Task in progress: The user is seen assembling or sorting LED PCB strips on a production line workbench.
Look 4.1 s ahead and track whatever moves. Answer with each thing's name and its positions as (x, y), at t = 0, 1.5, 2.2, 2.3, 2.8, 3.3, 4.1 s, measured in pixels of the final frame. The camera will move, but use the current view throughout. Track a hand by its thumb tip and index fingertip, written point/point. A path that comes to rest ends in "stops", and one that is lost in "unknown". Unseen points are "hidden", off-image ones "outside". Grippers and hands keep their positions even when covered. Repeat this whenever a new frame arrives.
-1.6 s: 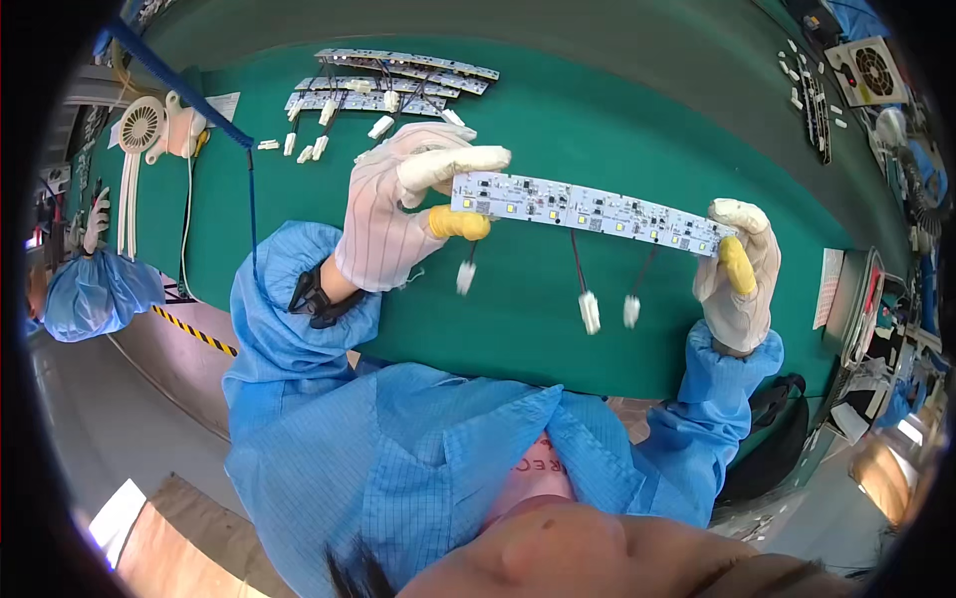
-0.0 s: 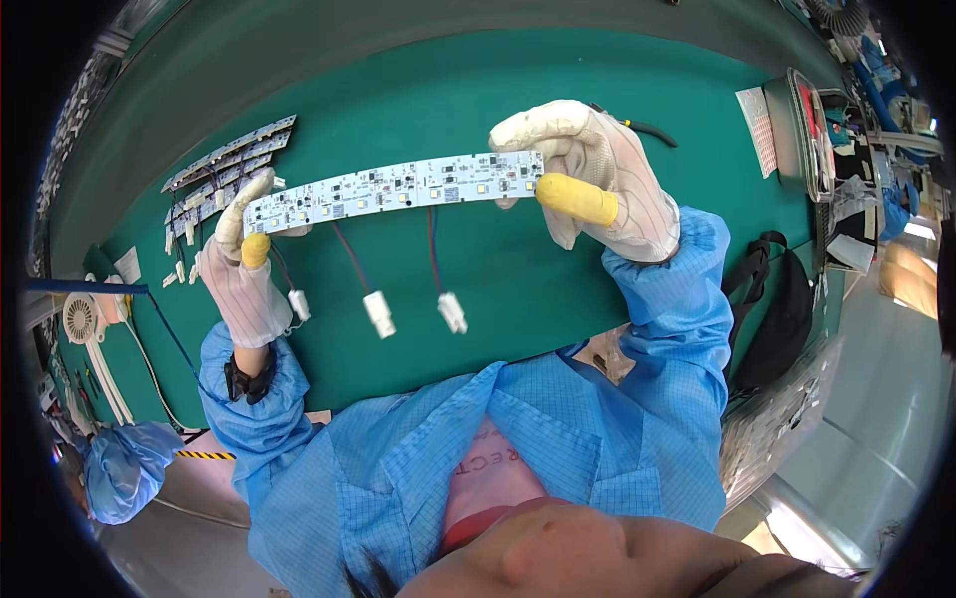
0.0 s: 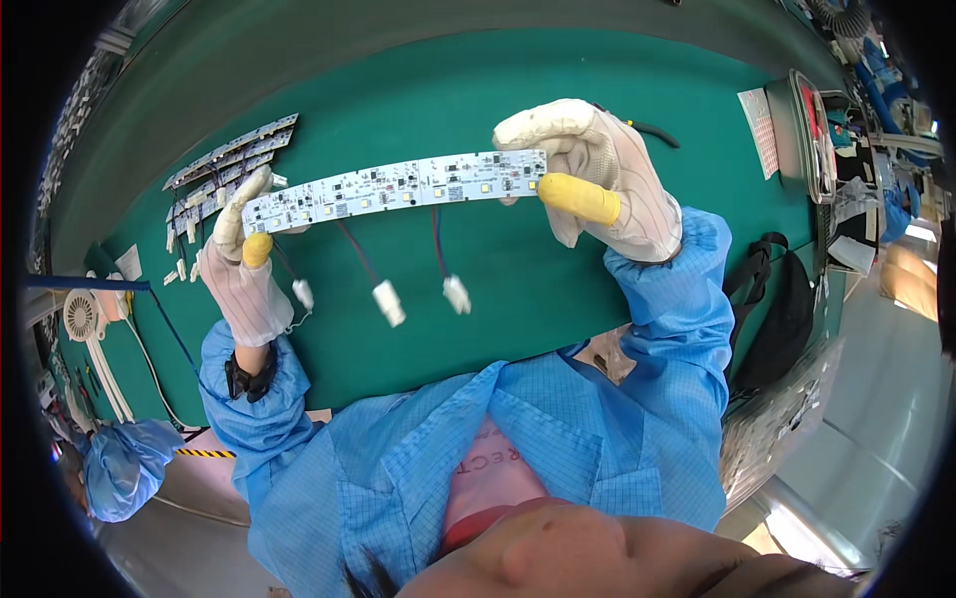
left hand: (264, 216)/(255, 172) (278, 237)/(265, 175) (276, 270)/(267, 193) (273, 249)/(261, 187) (267, 204)/(270, 170) (273, 229)/(264, 183) (270, 213)/(271, 187)
right hand: (546, 180)/(505, 131) (537, 156)/(514, 114) (540, 140)/(523, 108) (543, 152)/(522, 116) (554, 222)/(488, 142) (554, 161)/(502, 119) (548, 142)/(503, 159)

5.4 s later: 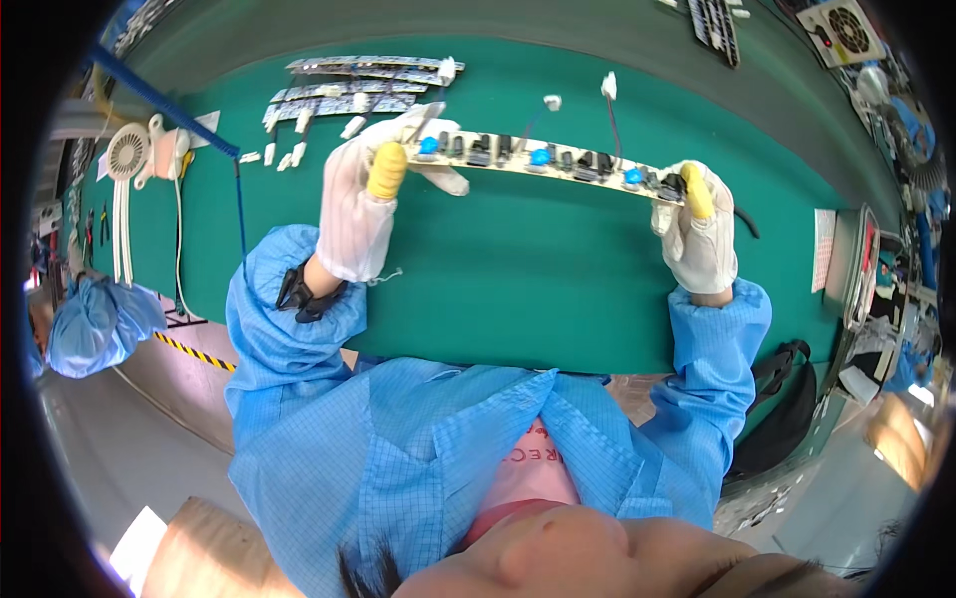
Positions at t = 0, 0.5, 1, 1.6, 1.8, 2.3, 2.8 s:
white LED circuit strip with wire connectors: (548, 160) (543, 154) (444, 57) (398, 52) (374, 52) hidden hidden
bunch of wired LED circuit strips: (361, 85) (361, 85) (361, 85) (380, 84) (355, 83) outside outside
left hand: (398, 146)/(436, 120) (401, 130)/(426, 116) (329, 41)/(348, 20) (339, 114)/(358, 47) (328, 121)/(330, 56) outside (479, 149)/(506, 113)
right hand: (686, 174)/(661, 179) (700, 183)/(655, 180) (601, 210)/(595, 165) (589, 202)/(582, 182) (586, 196)/(577, 183) (586, 194)/(575, 184) (589, 203)/(579, 191)

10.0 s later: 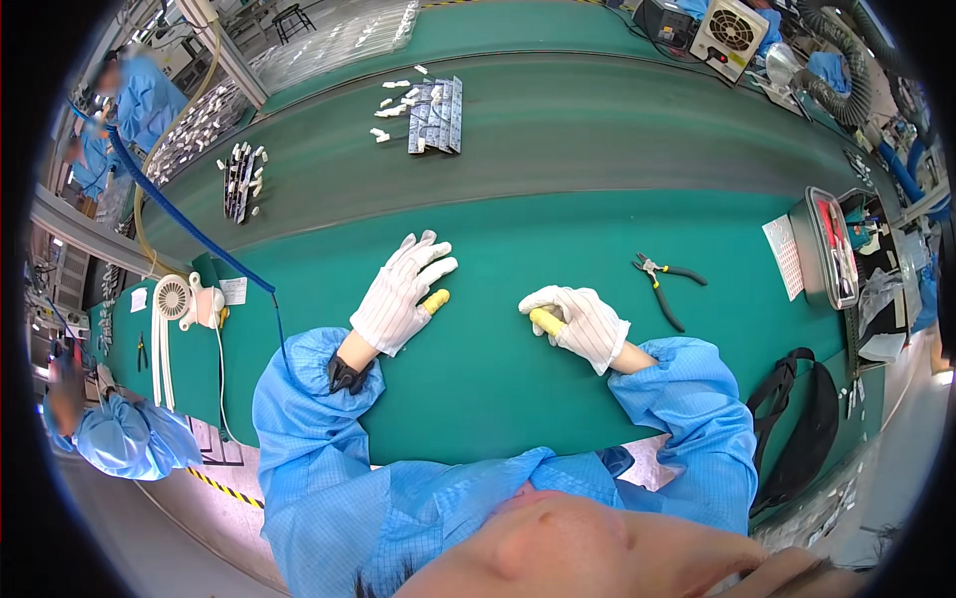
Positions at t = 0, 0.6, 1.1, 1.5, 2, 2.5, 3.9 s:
bunch of wired LED circuit strips: (435, 115) (435, 115) (435, 115) (435, 115) (435, 115) (435, 115) (397, 115)
left hand: (442, 293)/(452, 264) (440, 292)/(452, 263) (445, 292)/(457, 263) (450, 290)/(453, 262) (468, 280)/(463, 262) (475, 274)/(470, 255) (480, 272)/(480, 248)
right hand: (534, 317)/(526, 307) (534, 315)/(526, 306) (539, 316)/(531, 307) (543, 306)/(531, 300) (524, 222)/(510, 208) (441, 140)/(439, 88) (399, 123)/(390, 109)

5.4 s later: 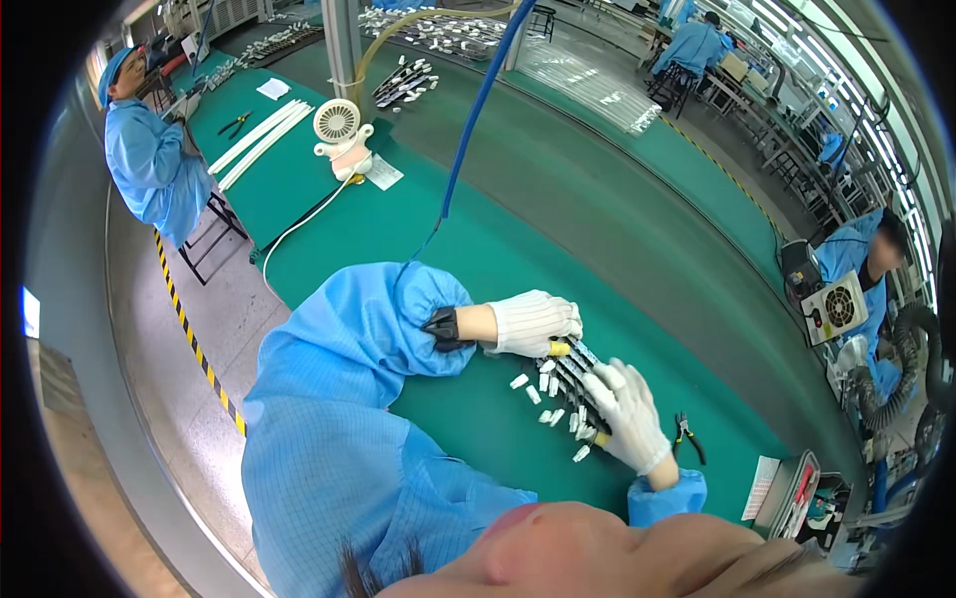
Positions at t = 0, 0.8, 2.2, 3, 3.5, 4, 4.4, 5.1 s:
white LED circuit strip with wire connectors: hidden hidden (619, 352) (589, 350) (601, 349) (600, 344) (607, 338) (605, 338)
left hand: (562, 351)/(573, 337) (567, 358)/(572, 343) (557, 328)/(571, 303) (573, 327)/(580, 330) (564, 317)/(574, 316) (564, 320)/(569, 302) (567, 279)/(555, 226) (548, 286)/(554, 283)
right hand: (593, 426)/(587, 378) (644, 393)/(654, 364) (653, 384)/(650, 376) (617, 388)/(632, 371) (640, 378)/(653, 358) (635, 376)/(636, 367) (650, 368)/(646, 360) (651, 368)/(643, 361)

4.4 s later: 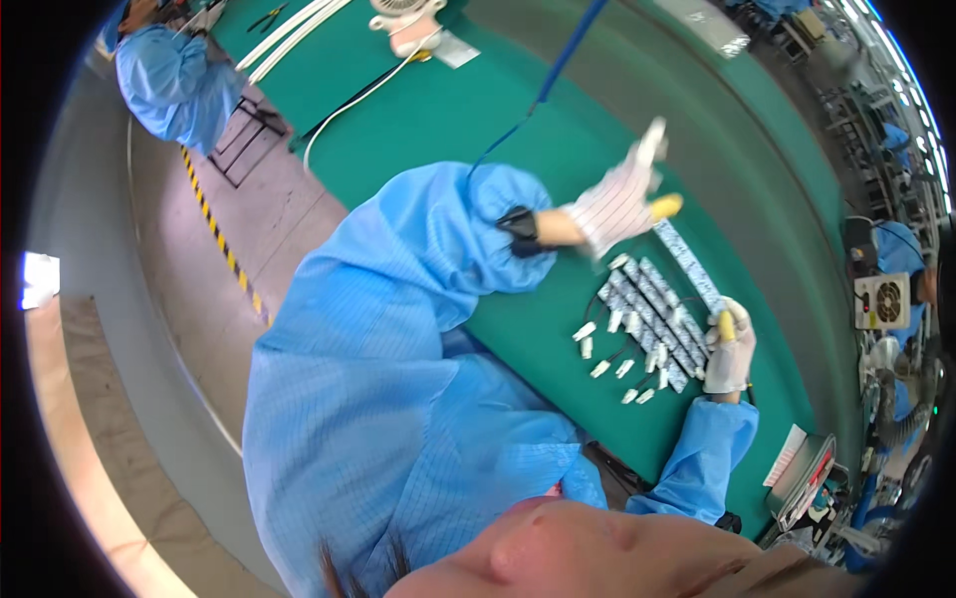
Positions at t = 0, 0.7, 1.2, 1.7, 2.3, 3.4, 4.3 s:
left hand: (662, 194)/(658, 133) (635, 197)/(640, 194) (653, 168)/(655, 184) (642, 217)/(631, 237) (654, 228)/(631, 244) (604, 211)/(587, 229) (552, 203)/(538, 225)
right hand: (726, 308)/(720, 298) (728, 309)/(719, 299) (744, 309)/(755, 293) (719, 251)/(712, 245) (727, 306)/(710, 315) (736, 355)/(726, 356) (734, 361)/(730, 331)

